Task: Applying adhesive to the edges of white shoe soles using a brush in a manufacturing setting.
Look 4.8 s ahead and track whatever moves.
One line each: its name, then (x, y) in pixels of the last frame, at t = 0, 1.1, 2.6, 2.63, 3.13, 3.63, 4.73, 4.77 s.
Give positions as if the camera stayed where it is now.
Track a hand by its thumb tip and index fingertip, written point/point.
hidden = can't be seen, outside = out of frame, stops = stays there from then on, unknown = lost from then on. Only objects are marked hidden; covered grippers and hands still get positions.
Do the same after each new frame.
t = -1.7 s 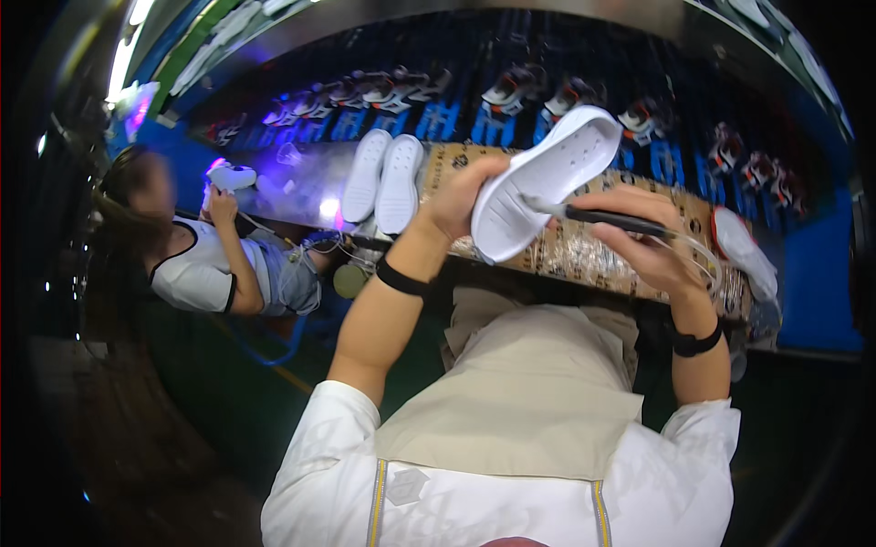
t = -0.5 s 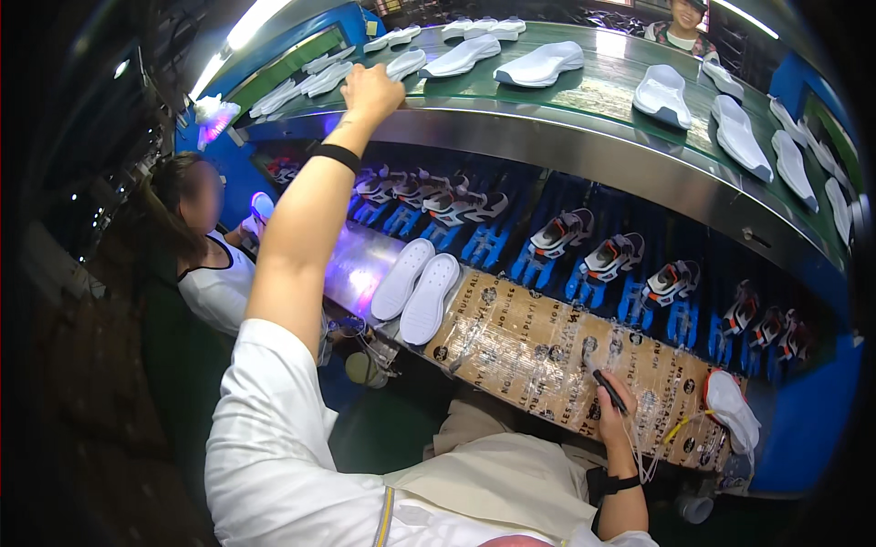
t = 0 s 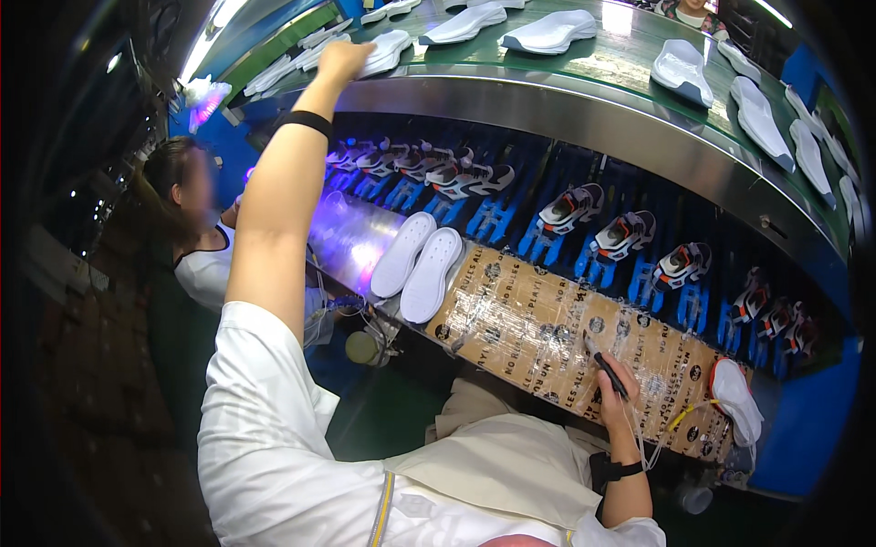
black glue brush with feed tube: (609, 372) (582, 332) (517, 377) (511, 381) (501, 404) (528, 381) (583, 377) (591, 372)
white shoe sole: (370, 62) (523, 348) (505, 333) (502, 331) (483, 294) (514, 291) (508, 275) (498, 272)
left hand: (375, 47)/(352, 54) (480, 296)/(543, 300) (470, 287)/(523, 279) (465, 283)/(520, 277) (444, 243)/(512, 253) (466, 210)/(561, 244) (484, 227)/(532, 236) (459, 229)/(514, 231)
right hand: (603, 373)/(606, 356) (578, 333)/(573, 320) (511, 374)/(505, 354) (508, 380)/(501, 360) (491, 403)/(485, 384) (516, 402)/(507, 378) (565, 390)/(559, 367) (575, 382)/(570, 359)

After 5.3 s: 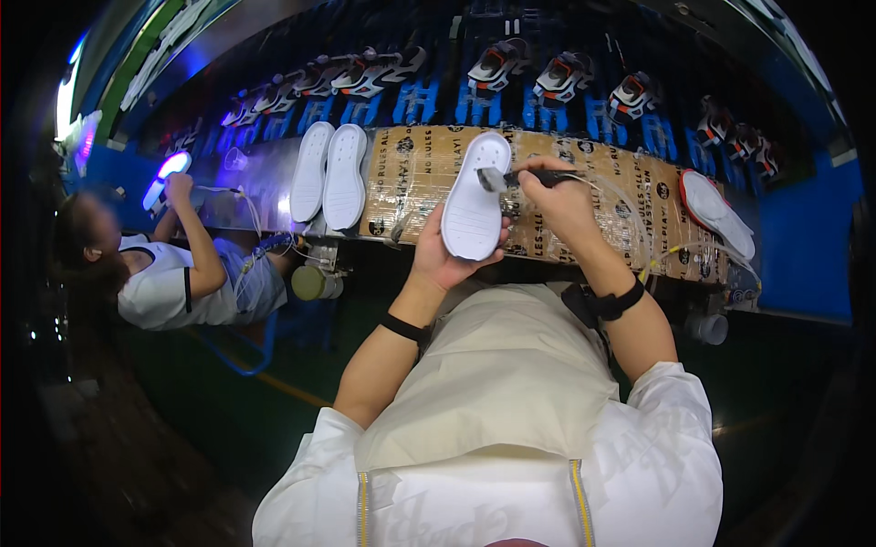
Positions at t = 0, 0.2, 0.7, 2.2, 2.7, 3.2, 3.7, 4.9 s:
black glue brush with feed tube: (531, 178) (521, 174) (522, 151) (516, 247) (524, 228) (535, 252) (564, 253) (651, 207)
white shoe sole: (475, 198) (494, 183) (483, 181) (423, 116) (469, 113) (510, 155) (521, 161) (583, 211)
left hand: (439, 202)/(491, 197) (463, 196)/(502, 183) (445, 188)/(498, 173) (361, 131)/(459, 109) (385, 105)/(482, 107) (465, 116)/(496, 140) (467, 126)/(494, 137) (558, 190)/(597, 221)
right hand: (521, 177)/(520, 174) (510, 175)/(513, 164) (501, 169)/(497, 147) (497, 269)/(477, 247) (509, 268)/(486, 238) (523, 269)/(495, 245) (538, 270)/(521, 243) (639, 204)/(643, 189)

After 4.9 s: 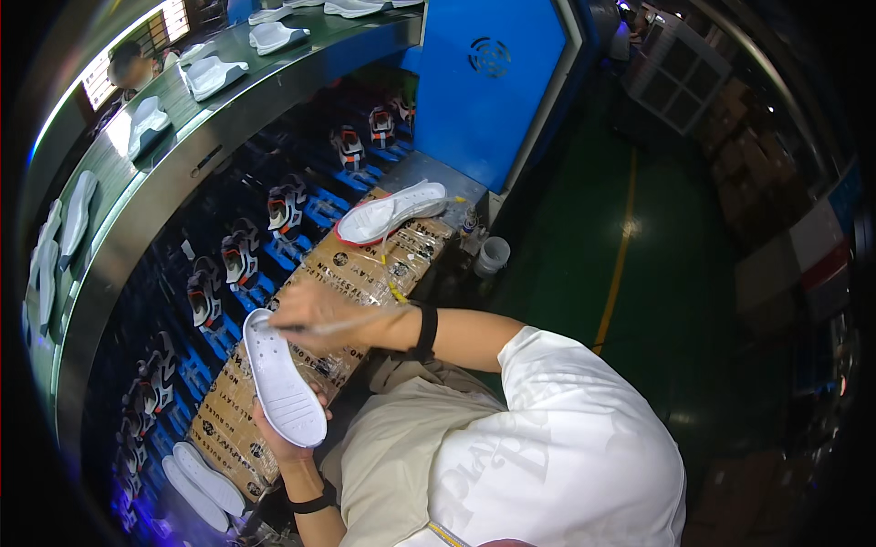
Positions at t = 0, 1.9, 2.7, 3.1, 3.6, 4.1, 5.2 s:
black glue brush with feed tube: (294, 328) (333, 320) (320, 320) (307, 326) (318, 308) (262, 352) (250, 358)
white shoe sole: (282, 379) (40, 334) hidden hidden hidden hidden hidden
white shoe sole: hidden hidden hidden hidden (201, 409) (278, 393) (276, 393)
right hand: (286, 340)/(277, 328) (321, 333)/(311, 324) (316, 329)/(304, 318) (303, 337)/(291, 326) (313, 316)/(305, 313) (257, 359)/(249, 357) (258, 383)/(239, 377)

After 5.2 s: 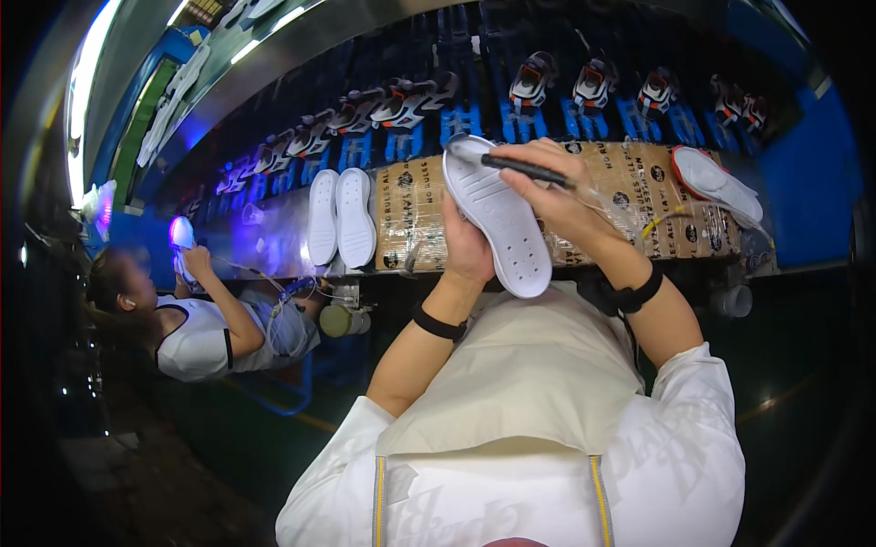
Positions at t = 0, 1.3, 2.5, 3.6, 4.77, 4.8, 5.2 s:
black glue brush with feed tube: (517, 165) (512, 276) (549, 220) (560, 187) (491, 244) (501, 229) (498, 230)
white shoe sole: (497, 216) (422, 161) (522, 161) (439, 225) (470, 186) (470, 186) (454, 170)
left hand: (442, 184)/(500, 162) (362, 131)/(437, 108) (538, 93)/(545, 139) (368, 217)/(439, 213) (444, 200)/(486, 175) (439, 199)/(484, 172) (412, 192)/(464, 160)
right hand: (502, 192)/(489, 170) (513, 290)/(487, 276) (544, 239)/(517, 218) (552, 189)/(544, 181) (488, 238)/(473, 216) (488, 240)/(472, 218) (491, 251)/(474, 234)

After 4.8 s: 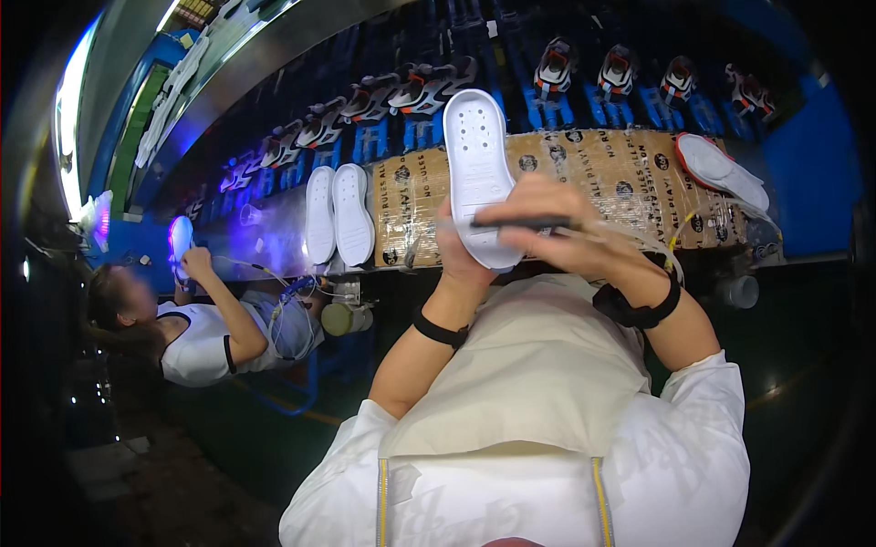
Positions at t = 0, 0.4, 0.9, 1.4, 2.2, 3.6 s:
black glue brush with feed tube: (517, 222) (516, 223) (539, 260) (543, 275) (545, 267) (566, 201)
white shoe sole: (480, 176) (463, 160) (443, 138) (480, 131) (514, 153) (233, 19)
left hand: (449, 191)/(495, 162) (420, 184)/(474, 150) (395, 154)/(481, 130) (410, 130)/(500, 124) (460, 124)/(497, 147) (237, 37)/(205, 51)
right hand: (504, 233)/(487, 211) (509, 245)/(491, 228) (527, 303)/(498, 283) (539, 295)/(508, 277) (540, 285)/(508, 266) (561, 207)/(556, 192)

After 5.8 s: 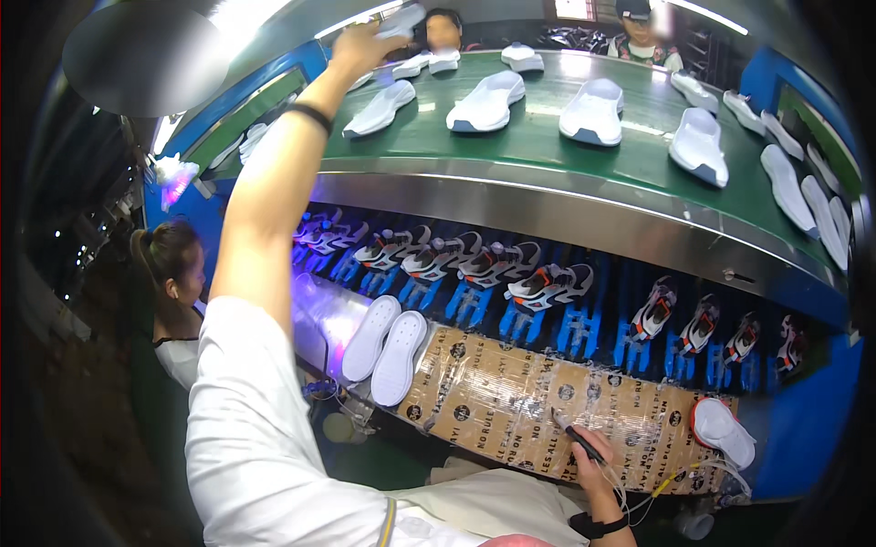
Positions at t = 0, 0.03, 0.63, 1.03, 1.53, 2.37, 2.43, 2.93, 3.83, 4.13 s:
black glue brush with feed tube: (580, 440) (581, 441) (588, 439) (587, 442) (585, 433) (594, 423) (593, 425) (556, 410) (523, 447) (506, 456)
white shoe sole: (379, 108) (379, 108) (379, 108) (379, 108) (300, 149) (473, 364) (489, 377) (529, 415) (509, 413) (498, 400)
left hand: (409, 55)/(382, 57) (422, 53)/(398, 53) (292, 135)/(285, 132) (282, 142)/(280, 139) (308, 123)/(285, 134) (429, 319)/(496, 312) (441, 330)/(510, 327) (494, 372)/(545, 370) (478, 367)/(528, 367) (462, 356)/(525, 365)
right hand: (574, 444)/(578, 429) (574, 444)/(578, 430) (580, 440)/(586, 427) (580, 442)/(586, 430) (580, 436)/(583, 421) (586, 427)/(585, 410) (580, 425)/(579, 408) (547, 413)/(549, 396) (518, 452)/(512, 435) (510, 453)/(503, 439)

